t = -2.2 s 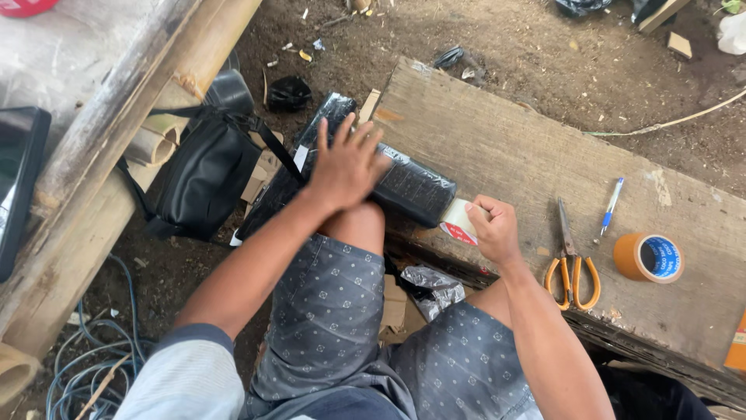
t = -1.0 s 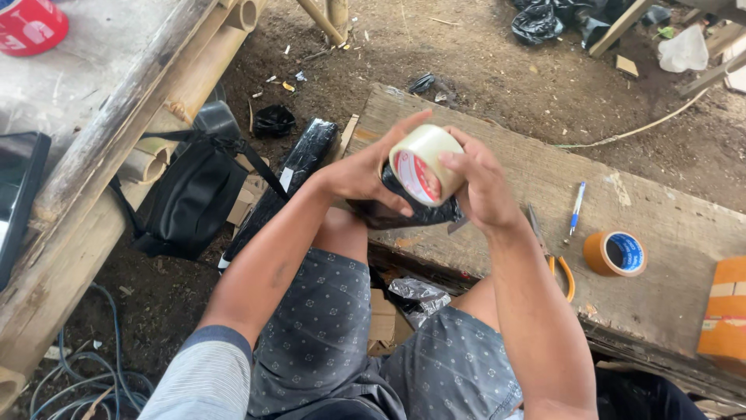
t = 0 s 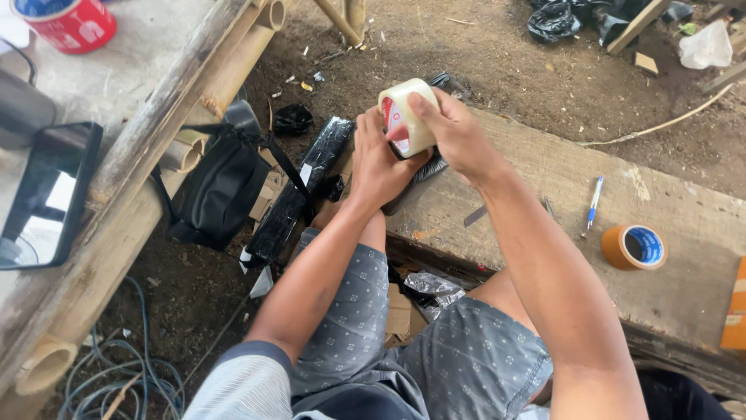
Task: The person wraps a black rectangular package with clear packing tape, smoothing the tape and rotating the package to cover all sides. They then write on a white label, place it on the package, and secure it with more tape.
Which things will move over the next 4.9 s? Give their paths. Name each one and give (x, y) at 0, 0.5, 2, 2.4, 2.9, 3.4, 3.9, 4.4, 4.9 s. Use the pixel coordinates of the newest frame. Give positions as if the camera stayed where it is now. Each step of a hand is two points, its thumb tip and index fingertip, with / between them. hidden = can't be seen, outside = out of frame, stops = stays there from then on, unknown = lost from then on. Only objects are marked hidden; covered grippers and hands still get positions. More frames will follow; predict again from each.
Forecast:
black wrapped rectangular package: (422, 166) (408, 159) (420, 183) (409, 153) (352, 148) (386, 188) (379, 194) (377, 193) (379, 188)
clear packing tape roll: (407, 117) (451, 159) (470, 215) (436, 201) (386, 146) (362, 155) (368, 167) (390, 172) (424, 194)
left hand: (426, 154)/(387, 113) (419, 156)/(397, 106) (412, 201)/(424, 166) (408, 198)/(411, 137) (353, 177)/(368, 115) (358, 197)/(344, 135) (355, 200)/(343, 146) (355, 148)/(352, 152) (354, 152)/(351, 153)
right hand: (412, 96)/(398, 105) (456, 134)/(455, 155) (484, 200)/(491, 222) (453, 180)/(445, 191) (417, 156)/(412, 157) (432, 175)/(457, 153) (378, 171)/(387, 166) (404, 159)/(412, 178) (445, 180)/(449, 200)

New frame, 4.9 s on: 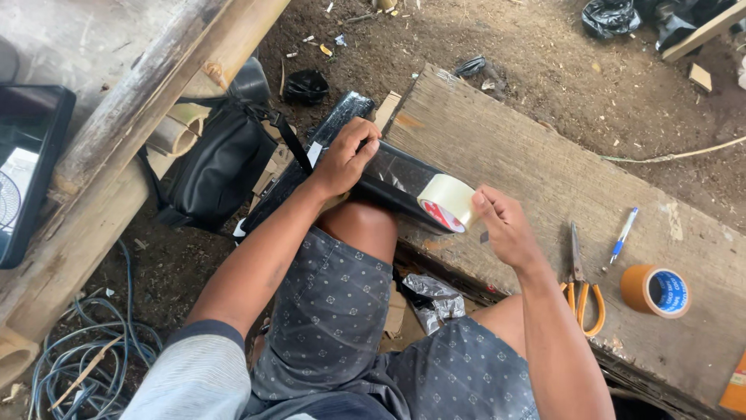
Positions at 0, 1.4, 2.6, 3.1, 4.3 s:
black wrapped rectangular package: (399, 187) (407, 184) (417, 146) (419, 154) (420, 163)
clear packing tape roll: (448, 203) (484, 227) (454, 241) (458, 255) (468, 266)
small dark cutter blade: (484, 237) (484, 237) (484, 237) (484, 237) (472, 227)
left hand: (377, 143)/(372, 143) (345, 170)/(353, 165) (446, 256)/(471, 188) (460, 271)/(463, 208) (479, 273)/(445, 244)
right hand: (476, 193)/(475, 213) (494, 211)/(502, 231) (478, 222)/(467, 239) (478, 244)/(466, 245) (491, 234)/(486, 226)

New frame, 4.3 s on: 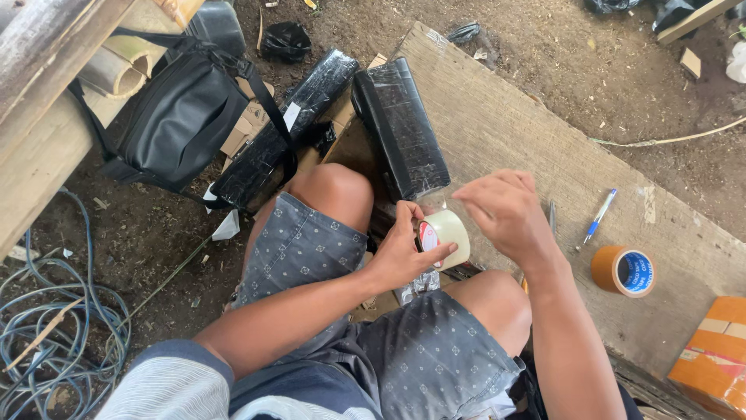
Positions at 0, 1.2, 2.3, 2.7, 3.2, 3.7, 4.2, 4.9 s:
black wrapped rectangular package: (400, 128) (400, 128) (465, 133) (431, 156) (391, 173) (449, 155) (458, 133) (433, 162)
clear packing tape roll: (443, 239) (411, 320) (410, 312) (422, 269) (420, 285) (416, 313) (414, 319) (411, 318)
small dark cutter blade: (449, 198) (419, 209) (464, 209) stops
left hand: (454, 246)/(421, 215) (417, 334)/(433, 298) (413, 328)/(432, 293) (430, 274)/(391, 194) (428, 279)/(394, 209) (428, 317)/(425, 237) (422, 328)/(434, 246) (420, 330)/(436, 247)
right hand: (469, 207)/(463, 198) (441, 212)/(424, 208) (457, 109)/(510, 32) (418, 193)/(451, 99) (433, 212)/(437, 134) (480, 211)/(498, 140) (477, 168)/(500, 123) (462, 207)/(469, 137)

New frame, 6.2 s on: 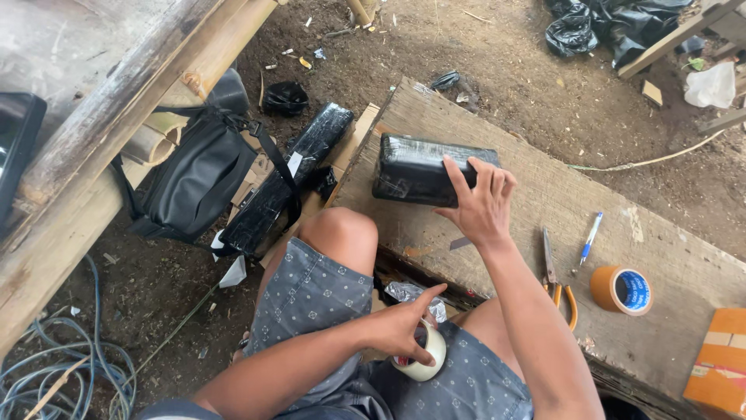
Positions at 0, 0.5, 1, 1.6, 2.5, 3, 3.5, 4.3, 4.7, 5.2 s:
black wrapped rectangular package: (431, 171) (429, 188) (424, 206) (501, 151) (493, 164) (489, 197) (483, 195) (452, 192) (427, 179) (449, 179)
clear packing tape roll: (421, 351) (419, 353) (420, 357) (418, 355) (414, 357) (424, 384) (449, 338) (411, 318) (432, 276) (439, 240)
left hand: (428, 367)/(442, 282) (426, 369)/(442, 286) (427, 373)/(446, 291) (425, 371)/(446, 294) (417, 375)/(444, 309) (410, 381)/(487, 309) (444, 312)/(509, 266) (409, 315)/(462, 285) (425, 279)/(454, 225) (451, 151)/(443, 124)
right hand: (437, 214)/(449, 162) (447, 230)/(477, 158) (450, 252)/(467, 205) (510, 181)/(490, 168) (461, 231)/(519, 174) (494, 254)/(476, 221) (472, 263)/(461, 235) (465, 228)/(478, 173) (465, 211)/(454, 153) (443, 230)/(438, 243)

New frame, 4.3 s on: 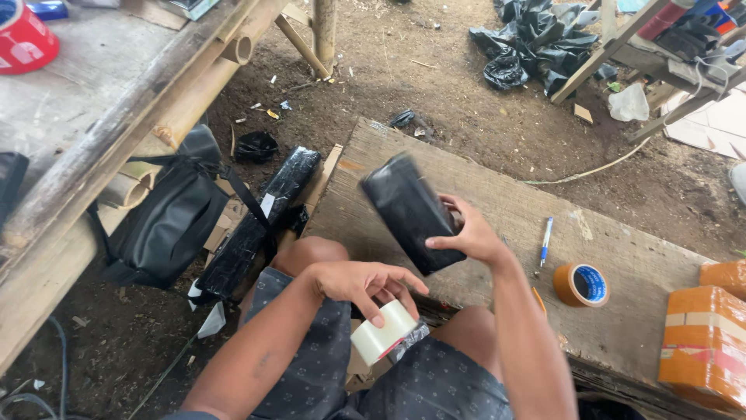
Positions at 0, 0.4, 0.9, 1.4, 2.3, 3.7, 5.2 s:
black wrapped rectangular package: (411, 213) (389, 205) (407, 202) (401, 199) (405, 203) (387, 189) (384, 203)
clear packing tape roll: (384, 333) (400, 290) (405, 258) (409, 238) (412, 242) (406, 182) (402, 181)
left hand: (380, 329)/(428, 295) (393, 293)/(415, 241) (405, 177)/(396, 155) (403, 171)/(394, 153) (381, 232)/(413, 177) (385, 224)/(374, 154) (399, 194)/(414, 186)
right hand: (426, 244)/(433, 194) (427, 230)/(409, 179) (407, 248)/(406, 261) (411, 226)/(405, 234) (424, 235)/(413, 245) (421, 183)/(415, 194) (414, 192)/(408, 183)

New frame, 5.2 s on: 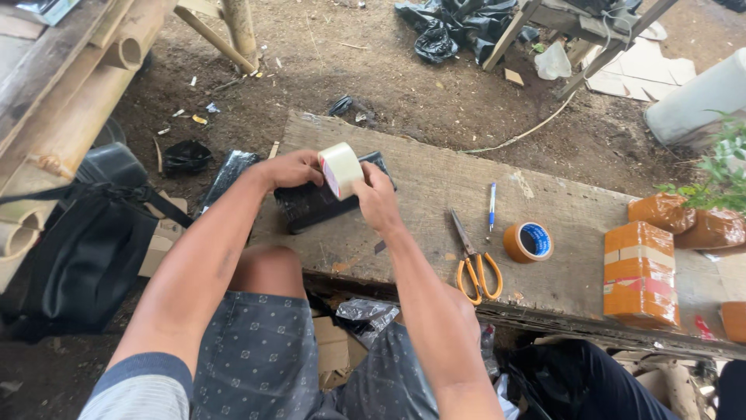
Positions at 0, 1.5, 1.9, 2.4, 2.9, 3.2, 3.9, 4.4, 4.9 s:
black wrapped rectangular package: (326, 196) (336, 180) (315, 162) (317, 153) (329, 148) (320, 154) stops
clear packing tape roll: (340, 170) (355, 196) (317, 129) (348, 166) (345, 195) (346, 206) (353, 203) (353, 209) (356, 209)
small dark cutter blade: (380, 246) (380, 246) (380, 246) (380, 246) (380, 246) (380, 246) (380, 246) (382, 243) (340, 169)
left hand: (339, 184)/(354, 174) (338, 195)/(354, 149) (322, 186)/(299, 123) (323, 186)/(295, 124) (336, 136)/(302, 105) (357, 138)/(320, 106) (353, 183)/(326, 149) (360, 187)/(331, 173) (365, 188)/(328, 177)
right hand: (355, 180)/(346, 172) (368, 195)/(362, 201) (332, 126)/(328, 133) (360, 141)/(358, 160) (352, 174)/(353, 183) (358, 197)/(358, 205) (373, 197)/(362, 191) (396, 245)/(393, 234) (363, 166)/(356, 167)

